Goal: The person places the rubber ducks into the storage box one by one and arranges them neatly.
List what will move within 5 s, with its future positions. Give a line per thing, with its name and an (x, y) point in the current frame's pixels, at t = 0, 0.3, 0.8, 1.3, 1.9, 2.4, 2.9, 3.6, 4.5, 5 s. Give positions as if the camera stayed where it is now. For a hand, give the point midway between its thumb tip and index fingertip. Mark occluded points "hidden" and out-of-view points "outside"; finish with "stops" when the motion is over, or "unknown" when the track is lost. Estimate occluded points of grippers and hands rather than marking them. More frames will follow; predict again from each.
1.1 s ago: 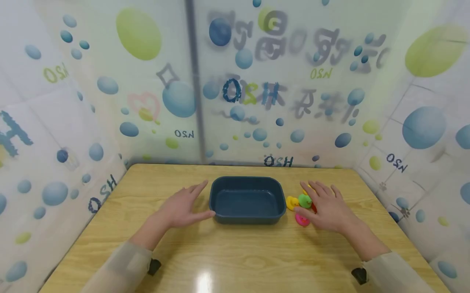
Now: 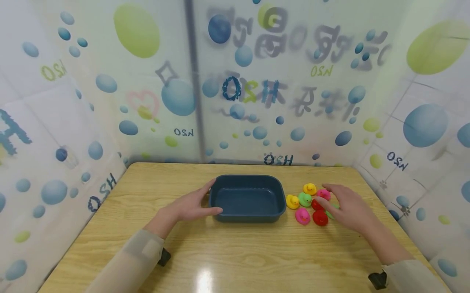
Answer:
green rubber duck: (330, 214) (330, 214) (330, 214) (333, 212) (335, 211) (321, 202) (290, 193) (252, 191) (224, 194) (222, 193)
right hand: (315, 193) (327, 194) (334, 206) (330, 213) (330, 212) (318, 203) (287, 195) (249, 191) (221, 194) (219, 193)

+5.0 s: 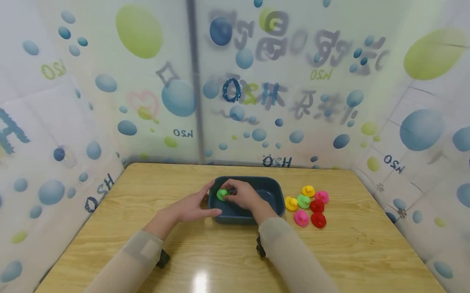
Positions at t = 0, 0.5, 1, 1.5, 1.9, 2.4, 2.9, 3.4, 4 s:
right hand: (218, 195) (219, 194) (219, 194) (237, 193) (258, 196) (286, 204) (309, 215) (316, 224) (317, 225)

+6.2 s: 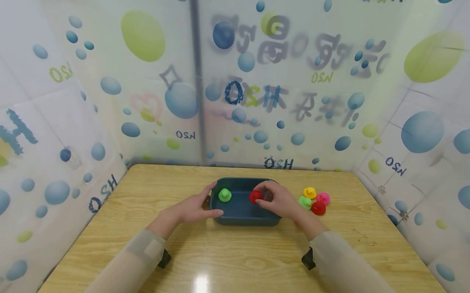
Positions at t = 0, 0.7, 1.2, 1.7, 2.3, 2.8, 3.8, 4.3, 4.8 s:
red rubber duck: (256, 197) (243, 194) (239, 195) stops
right hand: (252, 197) (238, 194) (235, 195) (234, 195) (236, 195) (236, 193) (285, 194) (301, 214) (300, 222)

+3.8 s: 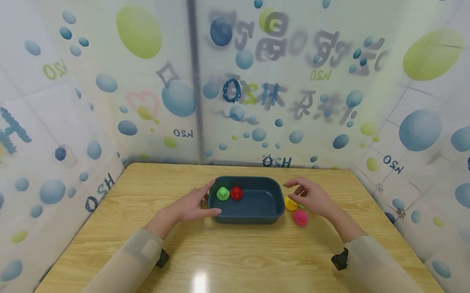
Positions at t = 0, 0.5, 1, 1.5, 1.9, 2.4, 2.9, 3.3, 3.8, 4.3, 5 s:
pink rubber duck: (300, 217) (300, 217) (300, 218) (301, 218) (300, 220) (302, 211) (285, 199) (266, 191) (253, 190) (250, 192) (250, 194)
right hand: (283, 193) (300, 213) (298, 220) (298, 221) (297, 223) (298, 213) (282, 201) (263, 192) (249, 189) (247, 191) (246, 194)

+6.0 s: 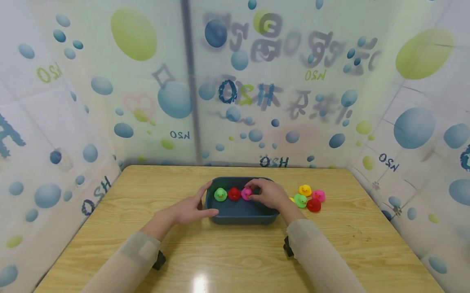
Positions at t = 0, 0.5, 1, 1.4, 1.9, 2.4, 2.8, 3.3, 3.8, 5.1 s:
red rubber duck: (314, 205) (314, 205) (314, 205) (314, 205) (314, 205) (314, 206) (313, 210) (313, 211) (306, 201) (260, 188)
right hand: (243, 193) (243, 190) (255, 184) (283, 190) (309, 201) (311, 207) (310, 212) (310, 213) (304, 203) (258, 188)

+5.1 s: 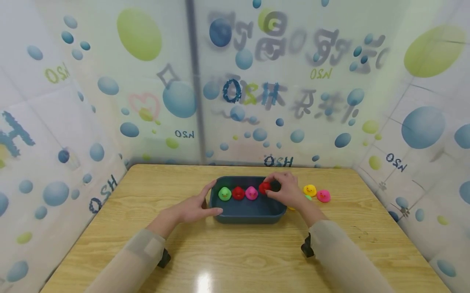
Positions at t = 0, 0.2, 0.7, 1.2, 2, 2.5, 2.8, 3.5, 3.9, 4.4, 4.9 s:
right hand: (262, 188) (261, 189) (261, 192) (261, 194) (259, 194) (263, 185) (283, 183) (319, 196) (321, 201) (321, 204) (317, 203)

